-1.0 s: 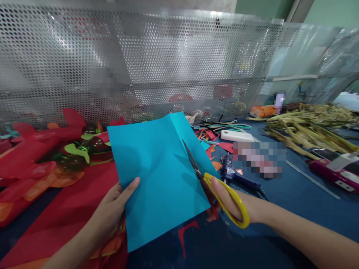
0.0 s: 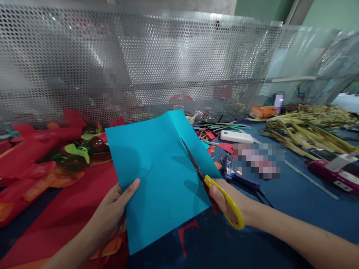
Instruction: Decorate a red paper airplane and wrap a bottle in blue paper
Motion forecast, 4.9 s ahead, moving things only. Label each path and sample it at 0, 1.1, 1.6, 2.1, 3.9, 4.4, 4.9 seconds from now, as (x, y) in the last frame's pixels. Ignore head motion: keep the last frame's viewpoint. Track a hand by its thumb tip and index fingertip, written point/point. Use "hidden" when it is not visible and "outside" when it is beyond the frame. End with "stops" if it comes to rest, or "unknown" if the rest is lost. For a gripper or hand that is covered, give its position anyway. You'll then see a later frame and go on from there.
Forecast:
large blue paper sheet: (159, 179) (162, 183) (166, 186) (166, 187) (185, 195) (176, 192) (173, 195)
yellow and red handled scissors: (210, 185) hidden (213, 182) (212, 181) (212, 191) (213, 194) (212, 196)
left hand: (147, 181)/(139, 169) (147, 178)/(146, 172) (152, 184)/(146, 172) (154, 185)/(149, 172) (171, 138)/(169, 137) (169, 143)/(170, 135) (168, 143)/(168, 133)

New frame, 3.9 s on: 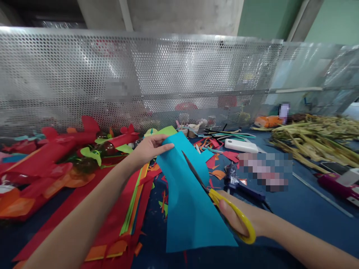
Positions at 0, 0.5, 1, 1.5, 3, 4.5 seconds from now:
large blue paper sheet: (190, 200) (181, 196) (178, 199) (178, 199) (177, 204) (178, 206)
left hand: (178, 145)/(176, 144) (176, 149)/(177, 142) (175, 150)/(175, 140) (175, 149)/(176, 143) (182, 160)/(187, 146) (185, 168)/(188, 136)
right hand: (214, 202)/(212, 215) (216, 211)/(218, 218) (217, 215)/(212, 219) (213, 215)/(209, 219) unknown

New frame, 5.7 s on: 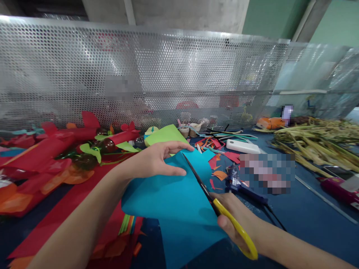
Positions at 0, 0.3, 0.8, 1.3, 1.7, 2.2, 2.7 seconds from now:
large blue paper sheet: (177, 209) (176, 209) (176, 213) (176, 214) (175, 214) (176, 213) (161, 194)
yellow and red handled scissors: (219, 207) (218, 207) (219, 206) (219, 204) (218, 204) (218, 201) (209, 179)
long blue paper strip: hidden hidden hidden hidden hidden (203, 163) (174, 142)
left hand: (188, 174)/(195, 151) (187, 176)/(195, 153) (191, 181)/(199, 155) (192, 179)/(199, 154) (192, 181)/(201, 155) (191, 182)/(200, 154) (163, 145)/(164, 133)
right hand: (217, 221)/(213, 221) (220, 227)/(211, 220) (221, 222)/(206, 217) (216, 215)/(214, 217) (218, 217)/(207, 220) (215, 207)/(216, 212) (204, 183)/(208, 184)

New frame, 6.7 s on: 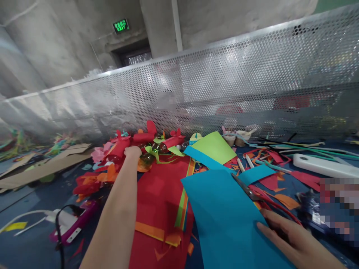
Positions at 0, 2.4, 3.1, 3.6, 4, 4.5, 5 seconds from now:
large blue paper sheet: (236, 220) hidden hidden (243, 232) (237, 236) (237, 239) (246, 242)
green plastic bottle: hidden (229, 183) (219, 185) (210, 186) (241, 184) (239, 182) (223, 185)
left hand: (147, 146)/(142, 143) (223, 192)/(217, 177) (207, 180)/(208, 180) (212, 198)/(211, 184) (215, 199)/(212, 188) (215, 202)/(211, 189) (214, 197)/(209, 185)

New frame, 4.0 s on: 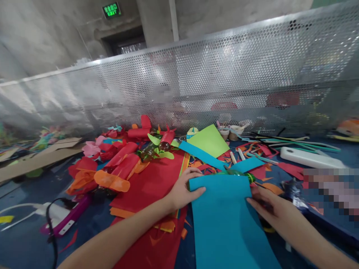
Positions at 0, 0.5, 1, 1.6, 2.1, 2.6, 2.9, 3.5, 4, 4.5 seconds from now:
large blue paper sheet: (227, 220) (227, 223) (235, 225) (237, 218) (231, 217) (230, 221) (231, 217) (228, 241) (231, 240) (237, 242)
long blue paper strip: (202, 155) (202, 155) (202, 155) (208, 140) (206, 142) (205, 143) (204, 156) stops
green plastic bottle: (233, 174) (230, 173) (216, 175) (199, 179) (219, 173) (213, 175) (222, 176) (212, 177) (217, 175) (227, 174)
lime green paper sheet: (209, 141) (209, 141) (209, 141) (218, 134) (216, 135) (214, 136) (211, 138) stops
left hand: (208, 189)/(206, 179) (208, 192)/(204, 180) (207, 187)/(203, 176) (208, 188)/(204, 177) (208, 190)/(205, 177) (209, 195)/(207, 181) (210, 194)/(207, 179) (209, 192)/(205, 170) (206, 189)/(204, 167) (203, 176)/(203, 169)
right hand: (247, 197)/(248, 203) (241, 187)/(246, 192) (204, 164)/(202, 153) (207, 150)/(208, 145) unknown

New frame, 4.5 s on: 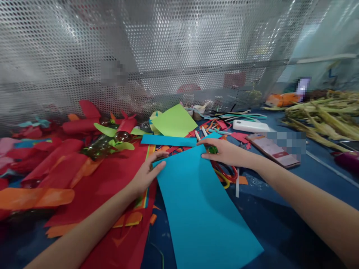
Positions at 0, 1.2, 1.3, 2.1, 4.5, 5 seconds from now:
large blue paper sheet: (202, 209) (194, 209) (191, 203) (183, 190) hidden (183, 137)
green plastic bottle: (191, 153) hidden hidden (179, 159) hidden (167, 170)
left hand: (168, 161)/(168, 154) (172, 171)/(168, 156) (171, 169)/(168, 155) (166, 172)/(162, 151) unknown
right hand: (201, 155)/(195, 146) (199, 152)/(188, 148) (197, 156)/(188, 146) (198, 176)/(190, 147) (186, 177)/(174, 161) (176, 207)/(188, 178)

